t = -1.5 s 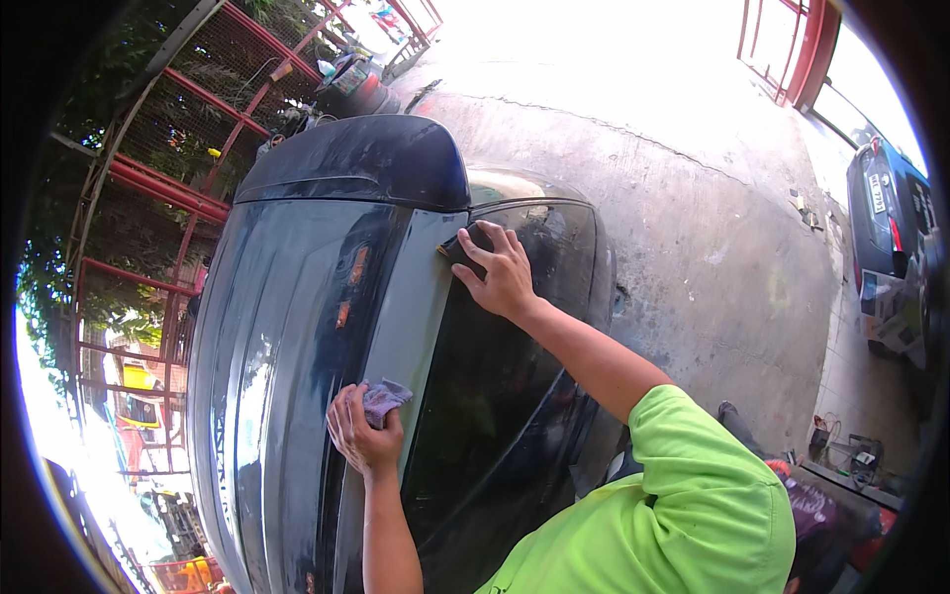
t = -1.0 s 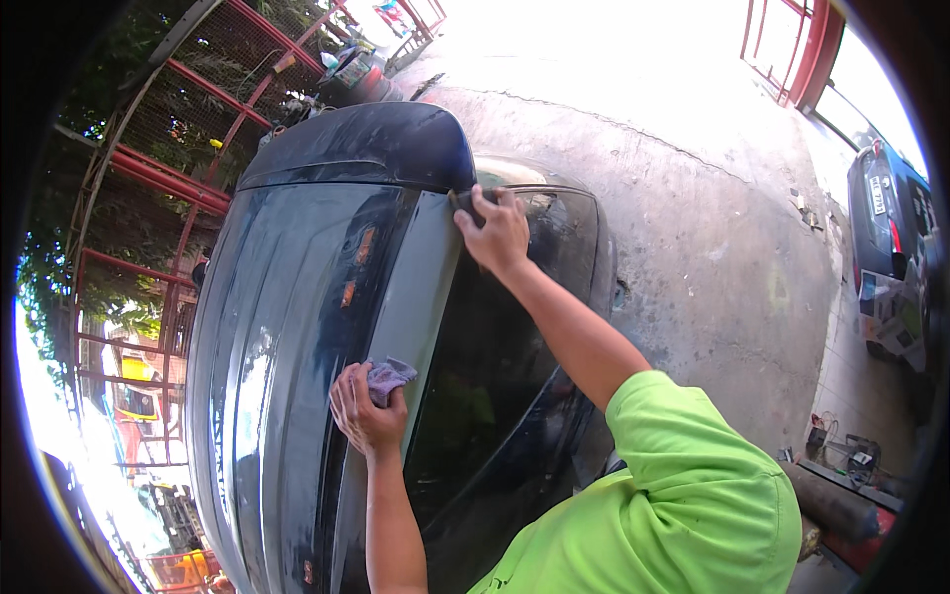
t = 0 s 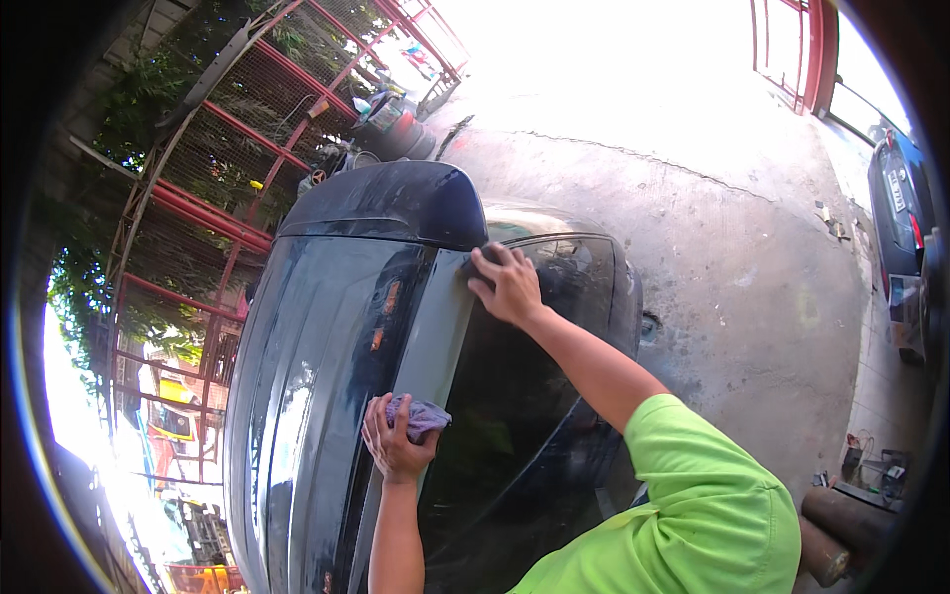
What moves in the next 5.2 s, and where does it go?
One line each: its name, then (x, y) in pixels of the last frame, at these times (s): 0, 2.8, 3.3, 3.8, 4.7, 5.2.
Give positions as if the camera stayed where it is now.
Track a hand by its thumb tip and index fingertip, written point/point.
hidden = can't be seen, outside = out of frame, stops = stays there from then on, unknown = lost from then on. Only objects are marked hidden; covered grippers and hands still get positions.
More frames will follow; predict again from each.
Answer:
purple cloth rag: (420, 417) (457, 266) (435, 320) (419, 382) stops
black and yellow sanding block: (485, 263) (622, 329) (610, 297) (491, 280) (464, 280) (449, 273)
left hand: (430, 423)/(405, 401) (461, 269)/(438, 243) (442, 330)/(414, 313) (422, 383)/(397, 372) stops
right hand: (469, 290)/(473, 259) (624, 306)/(600, 313) (608, 302)/(591, 270) (509, 304)/(482, 268) (484, 301)/(459, 270) (462, 295)/(439, 264)

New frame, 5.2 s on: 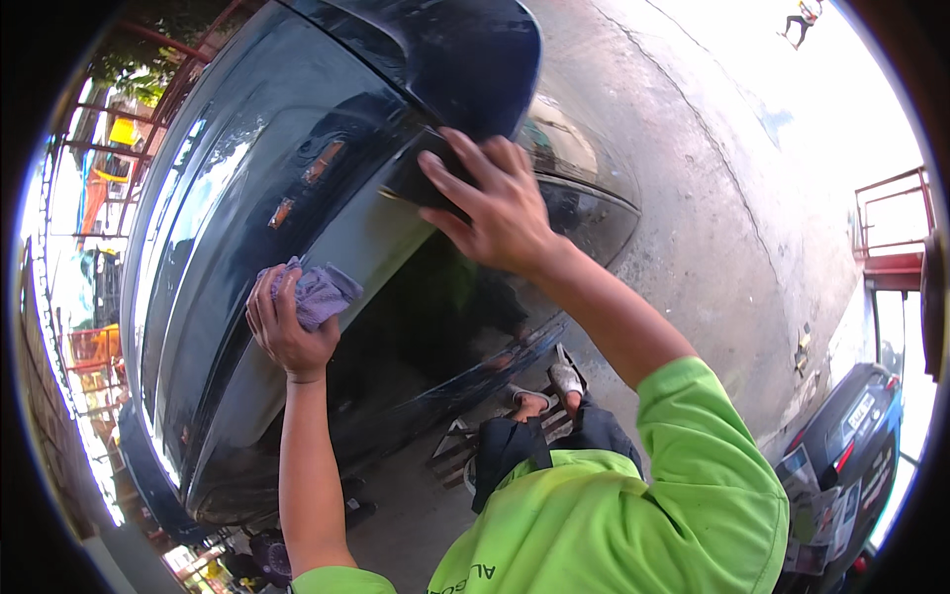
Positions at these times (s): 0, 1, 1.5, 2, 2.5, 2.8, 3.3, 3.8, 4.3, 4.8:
purple cloth rag: (319, 293) (380, 265) (297, 297) (300, 300) stops
black and yellow sanding block: (425, 172) (648, 270) (487, 206) (474, 219) (488, 207) (511, 183) (504, 190) (488, 202) (461, 235) (460, 221)
left hand: (327, 292)/(295, 270) (393, 268)/(374, 257) (302, 291)/(281, 286) (305, 292)/(281, 287) (304, 295)/(283, 288) (309, 293)/(282, 288) (303, 297)/(281, 289) stops
right hand: (424, 213)/(417, 151) (644, 256)/(653, 216) (459, 226)/(492, 179) (459, 233)/(484, 184) (474, 223)/(498, 176) (488, 215)/(512, 168) (482, 222)/(502, 171) (476, 225)/(494, 174) (458, 255)/(472, 205) (456, 252)/(465, 203)

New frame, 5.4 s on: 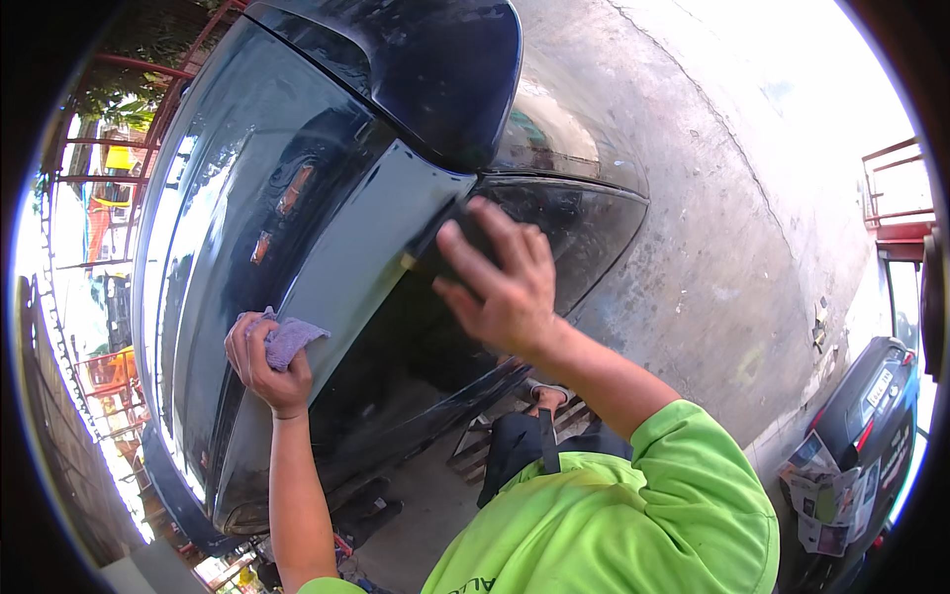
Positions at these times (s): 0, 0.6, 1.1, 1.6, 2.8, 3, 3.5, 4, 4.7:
purple cloth rag: (289, 339) (288, 340) (284, 342) (291, 340) (299, 323) (300, 319) (310, 300) (315, 298) (245, 412)
black and yellow sanding block: (447, 249) (442, 240) (427, 274) (475, 214) (414, 199) (379, 159) (397, 152) (399, 144) (374, 186)
left hand: (294, 332)/(272, 325) (291, 334)/(270, 326) (288, 334)/(268, 327) (296, 335)/(271, 328) (305, 320)/(280, 315) (308, 316)/(282, 311) (318, 303)/(284, 291) (318, 300)/(286, 289) (239, 405)/(228, 393)
right hand: (443, 276)/(442, 224) (445, 276)/(448, 223) (426, 320)/(414, 271) (462, 255)/(442, 197) (401, 218)/(391, 155) (391, 206)/(389, 147) (393, 198)/(390, 137) (393, 197)/(392, 133) (356, 251)/(337, 191)

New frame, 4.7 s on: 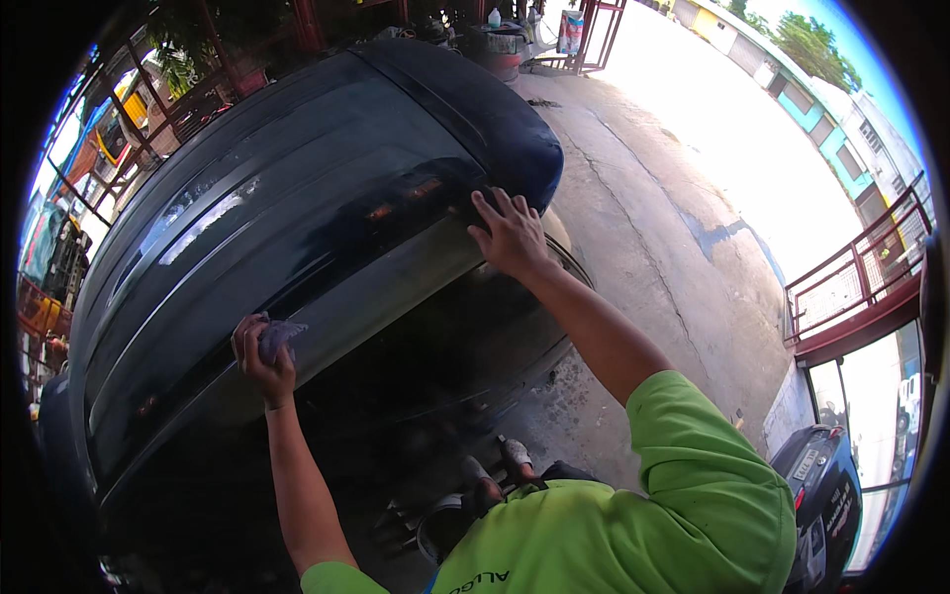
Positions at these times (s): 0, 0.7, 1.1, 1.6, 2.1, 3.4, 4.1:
purple cloth rag: (276, 337) (236, 368) (316, 332) (498, 197) (215, 409) (203, 405) (372, 502)
black and yellow sanding block: (475, 209) (432, 225) (409, 242) (622, 307) (503, 216) (304, 326) (336, 466)
left hand: (278, 326)/(266, 314) (236, 371)/(221, 365) (347, 320)/(313, 314) (534, 206)/(528, 186) (217, 394)/(195, 401) (207, 396)/(197, 394) (318, 479)/(320, 462)
right hand: (444, 244)/(448, 204) (398, 258)/(408, 220) (397, 269)/(408, 230) (616, 293)/(628, 279) (491, 238)/(494, 199) (315, 343)/(291, 312) (326, 434)/(321, 466)

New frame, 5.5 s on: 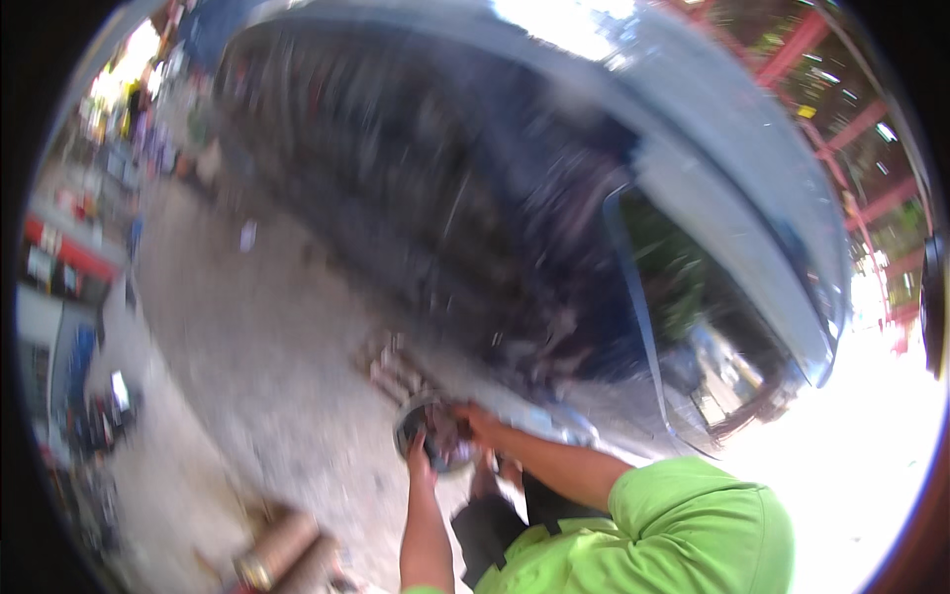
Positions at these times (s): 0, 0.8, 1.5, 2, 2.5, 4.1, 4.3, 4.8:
purple cloth rag: hidden hidden (408, 281) (820, 239) (793, 224) (660, 33) (581, 3) (713, 81)
black and yellow sanding block: hidden hidden (391, 307) (841, 277) (837, 348) (839, 363) (839, 363) (839, 349)
left hand: (419, 430)/(423, 425) (446, 445)/(432, 439) (383, 324)/(394, 268) (841, 306)/(824, 245) (794, 232)/(804, 169) (683, 55)/(666, 37) (602, 14)/outside (738, 111)/(723, 83)
right hand: (454, 399)/(453, 393) (454, 429)/(446, 424) (449, 317)/(460, 271) (812, 307)/(844, 295) (830, 368)/(846, 358) (833, 365)/(845, 373) (831, 364)/(842, 369) (825, 343)/(842, 350)

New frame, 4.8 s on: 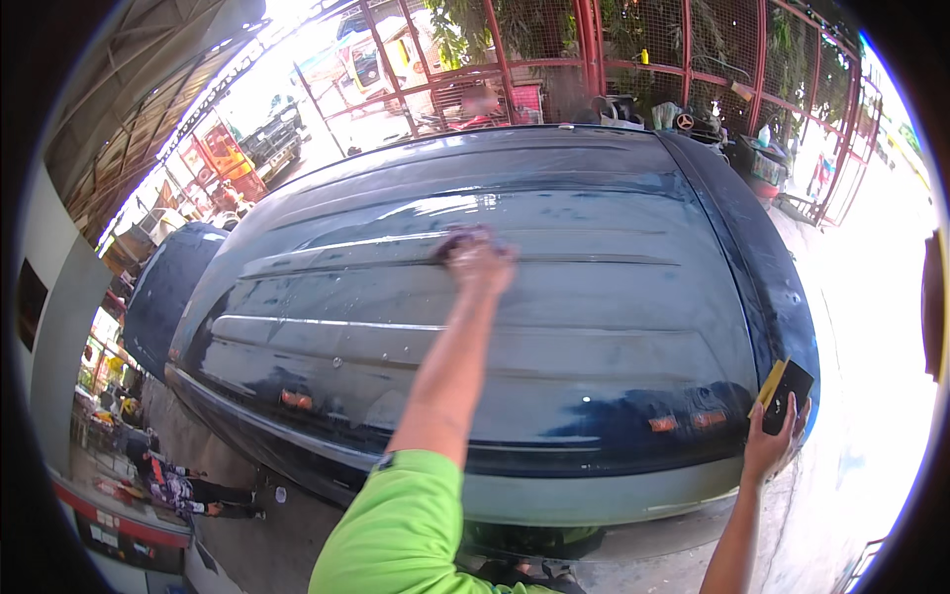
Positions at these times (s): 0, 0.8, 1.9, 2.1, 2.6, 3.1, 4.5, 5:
purple cloth rag: (465, 245) (352, 319) (546, 334) (378, 291) (349, 255) (674, 230) (341, 252) (341, 253)
black and yellow sanding block: (785, 395) (788, 380) (788, 368) (785, 365) (801, 378) (809, 384) (495, 192) (551, 194)
left hand: (509, 249)/(479, 229) (378, 333)/(356, 315) (540, 380)/(547, 337) (384, 316)/(372, 292) (377, 241)/(357, 239) (688, 253)/(677, 231) (352, 262)/(338, 251) (351, 263)/(336, 251)
right hand: (761, 405)/(791, 392) (767, 391)/(793, 377) (774, 382)/(793, 355) (775, 377)/(793, 349) (786, 391)/(806, 366) (793, 399)/(812, 374) (502, 204)/(511, 202) (549, 201)/(556, 198)

